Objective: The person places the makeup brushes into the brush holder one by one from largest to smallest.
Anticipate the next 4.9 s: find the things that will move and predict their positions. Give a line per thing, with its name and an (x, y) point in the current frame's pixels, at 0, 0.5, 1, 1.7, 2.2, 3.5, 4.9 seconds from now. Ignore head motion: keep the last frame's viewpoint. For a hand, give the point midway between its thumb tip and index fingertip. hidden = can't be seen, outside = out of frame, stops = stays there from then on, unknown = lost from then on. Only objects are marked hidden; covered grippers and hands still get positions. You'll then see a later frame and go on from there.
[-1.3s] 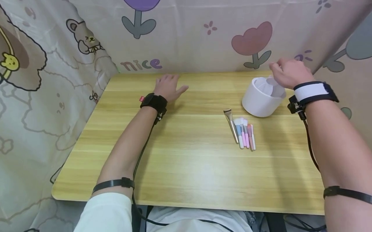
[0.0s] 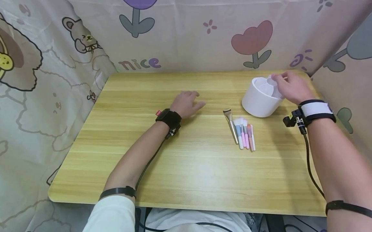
white brush holder: (262, 97) (262, 97) (262, 97) (267, 96) (269, 95) (274, 97) (275, 98)
left hand: (205, 98) (214, 107) (224, 116) (228, 121) (231, 121) stops

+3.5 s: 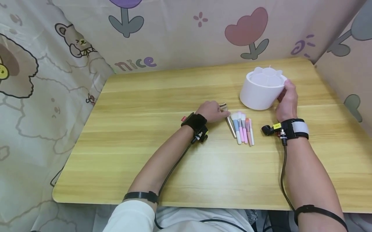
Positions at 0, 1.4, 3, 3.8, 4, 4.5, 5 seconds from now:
large gold makeup brush: (229, 121) (227, 121) (223, 106) (236, 85) (241, 79) (250, 66) (256, 62)
left hand: (226, 115) (227, 114) (230, 102) (241, 80) (245, 74) (255, 62) (261, 58)

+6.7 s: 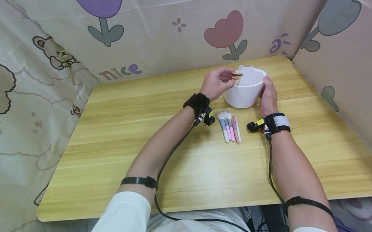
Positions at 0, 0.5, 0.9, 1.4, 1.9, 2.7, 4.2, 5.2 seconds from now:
blue and white makeup brush: (224, 128) (224, 128) (224, 128) (224, 128) (224, 128) (224, 128) (217, 127) (213, 124)
left hand: (238, 75) (233, 76) (229, 81) (228, 90) (226, 102) (218, 114) (222, 122) (219, 120)

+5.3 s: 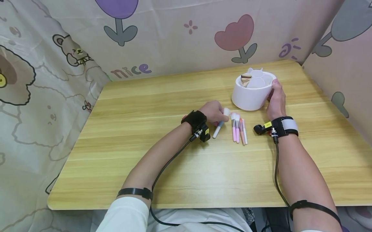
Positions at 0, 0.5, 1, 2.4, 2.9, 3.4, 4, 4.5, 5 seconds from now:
blue and white makeup brush: (220, 124) (221, 122) (221, 120) (242, 72) (256, 67) (258, 76) (254, 82) stops
left hand: (227, 120) (227, 118) (228, 116) (246, 72) (259, 66) (260, 75) (256, 75) (253, 77) (244, 102)

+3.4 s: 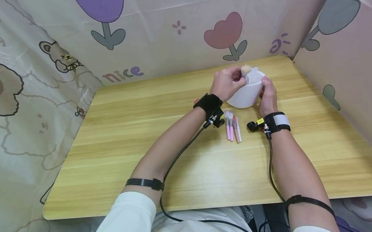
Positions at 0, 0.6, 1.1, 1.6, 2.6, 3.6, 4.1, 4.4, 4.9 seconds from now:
blue and white makeup brush: (245, 74) (241, 81) (241, 81) (241, 81) (241, 81) (241, 81) (241, 81) (241, 81) hidden
pink brush with pink-tipped bristles: (228, 126) (228, 126) (228, 126) (228, 126) (221, 123) (218, 119) (220, 108) (224, 99) (231, 87)
left hand: (248, 73) (245, 73) (242, 75) (235, 101) (228, 119) (224, 115) (228, 103) (232, 94) (237, 80)

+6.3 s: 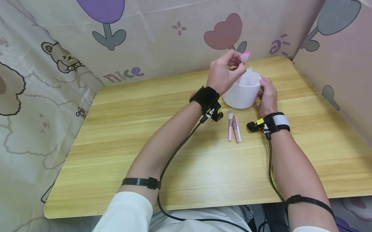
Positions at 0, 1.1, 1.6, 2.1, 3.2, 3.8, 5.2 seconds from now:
pink brush with pink-tipped bristles: (242, 67) (244, 75) (243, 76) (244, 77) (247, 81) stops
left hand: (246, 61) (247, 74) (246, 76) (247, 76) (239, 87) (234, 111) (234, 122)

